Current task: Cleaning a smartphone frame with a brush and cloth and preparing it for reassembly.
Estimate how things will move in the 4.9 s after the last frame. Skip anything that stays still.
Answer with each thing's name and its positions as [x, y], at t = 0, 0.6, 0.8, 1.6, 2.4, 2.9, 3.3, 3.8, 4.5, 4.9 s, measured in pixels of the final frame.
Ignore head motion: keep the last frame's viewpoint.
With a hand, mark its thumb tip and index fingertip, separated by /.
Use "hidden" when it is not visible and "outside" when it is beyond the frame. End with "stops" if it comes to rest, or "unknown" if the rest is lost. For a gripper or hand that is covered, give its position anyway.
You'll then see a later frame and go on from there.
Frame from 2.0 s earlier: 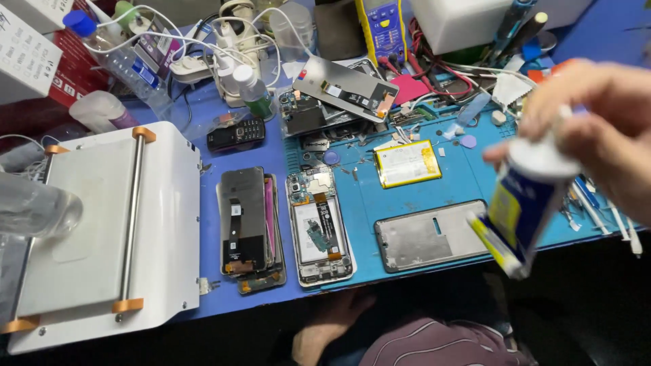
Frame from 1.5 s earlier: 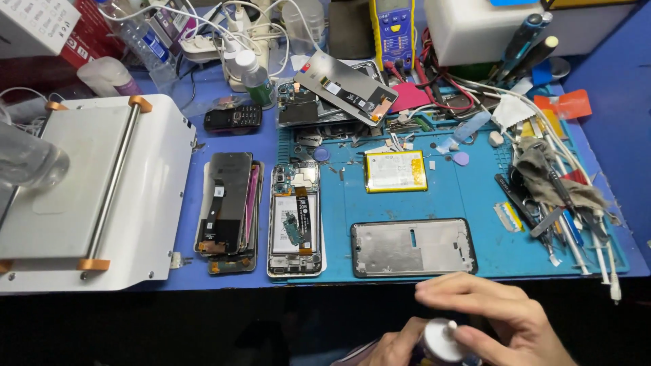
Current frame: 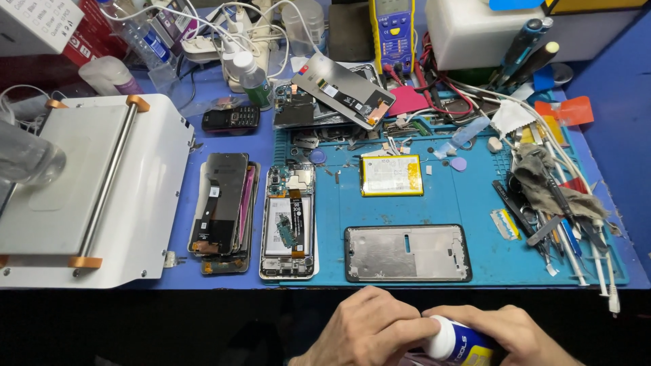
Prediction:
blue and yellow B7000 glue tube: [463, 344] [462, 346] [480, 341] [602, 277] [539, 274] [502, 339] [456, 343] [433, 336] [462, 330] [483, 314]
small white glue cap: hidden [417, 332] hidden hidden [466, 206] stops
left hand: [421, 344]/[429, 322] [446, 363]/[420, 305] [438, 336]/[451, 315] [489, 210]/[492, 193] [508, 271]/[509, 243] [442, 313]/[444, 305] [401, 316]/[391, 317] [380, 314]/[369, 317] [280, 319]/[277, 317] [273, 312]/[276, 335]
right hand: outside/[436, 314] outside/[441, 316] outside/[456, 312] [594, 280]/[602, 247] [526, 293]/[535, 239] outside/[473, 310] outside/[439, 317] outside/[417, 312] [464, 358]/[444, 303] [477, 345]/[465, 285]

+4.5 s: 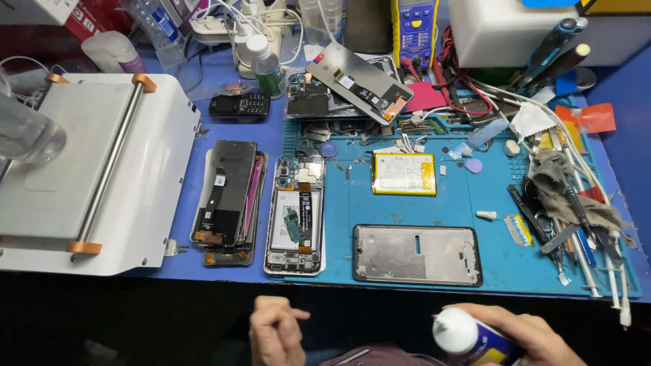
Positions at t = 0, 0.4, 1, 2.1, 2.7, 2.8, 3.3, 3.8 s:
blue and yellow B7000 glue tube: [475, 341] [496, 325] [497, 320] [505, 262] [500, 257] [504, 255] [491, 253] [478, 259]
left hand: [289, 318]/[286, 316] [280, 310]/[282, 333] [245, 305]/[244, 312] [481, 314]/[485, 294] [474, 305]/[478, 294] [473, 308]/[476, 300] [474, 308]/[473, 306] [472, 302]/[457, 293]
right hand: outside/[456, 312] [489, 357]/[478, 294] [493, 351]/[482, 290] [497, 291]/[550, 228] [490, 293]/[517, 279] [491, 302]/[506, 288] [497, 318]/[500, 309] [506, 311]/[502, 305]

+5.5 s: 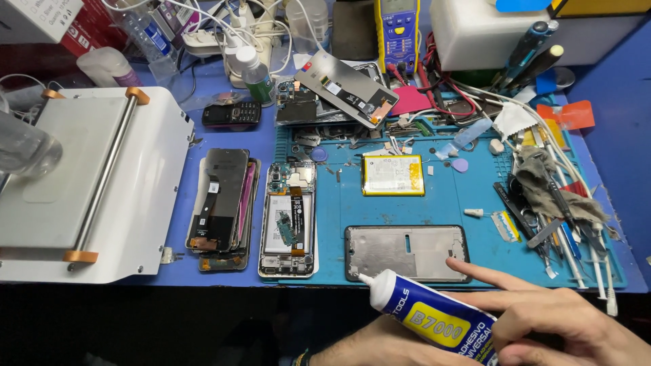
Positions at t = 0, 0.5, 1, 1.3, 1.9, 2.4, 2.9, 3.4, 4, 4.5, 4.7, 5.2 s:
blue and yellow B7000 glue tube: [432, 318] [427, 320] [428, 320] [428, 310] [425, 279] [430, 286] [419, 284] [431, 283] [448, 291] [457, 290] [463, 290] [479, 290]
right hand: [501, 361]/outside [498, 354]/[517, 364] [489, 330]/[514, 349] [490, 318]/[505, 346] [480, 328]/[485, 320] [468, 304]/[486, 305] [462, 320]/[479, 304] [473, 321]/[478, 318] [485, 319]/[471, 277] [496, 306]/[468, 280] [506, 308]/[464, 277] [534, 309]/[485, 282]

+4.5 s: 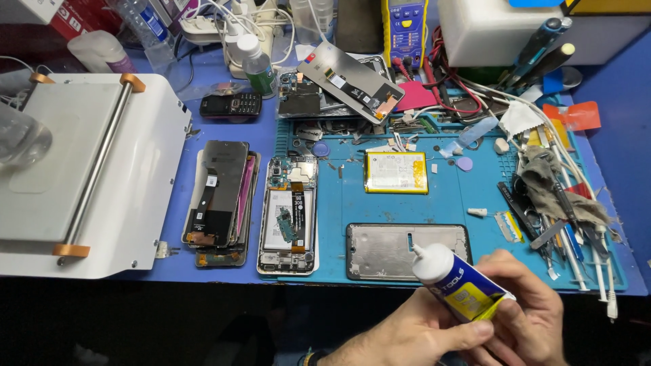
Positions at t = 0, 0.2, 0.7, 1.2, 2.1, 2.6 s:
blue and yellow B7000 glue tube: [460, 286] [465, 286] [483, 286] [479, 278] [471, 276] [469, 261]
left hand: [479, 335]/[494, 302] [486, 336]/[504, 314] [478, 331]/[480, 317] [470, 319]/[475, 314] [469, 320]/[467, 305] [465, 306]/[455, 312]
right hand: [499, 303]/[471, 276] [508, 304]/[466, 272] [537, 306]/[486, 278] [536, 296]/[492, 270] [518, 291]/[474, 262] [504, 280]/[470, 246]

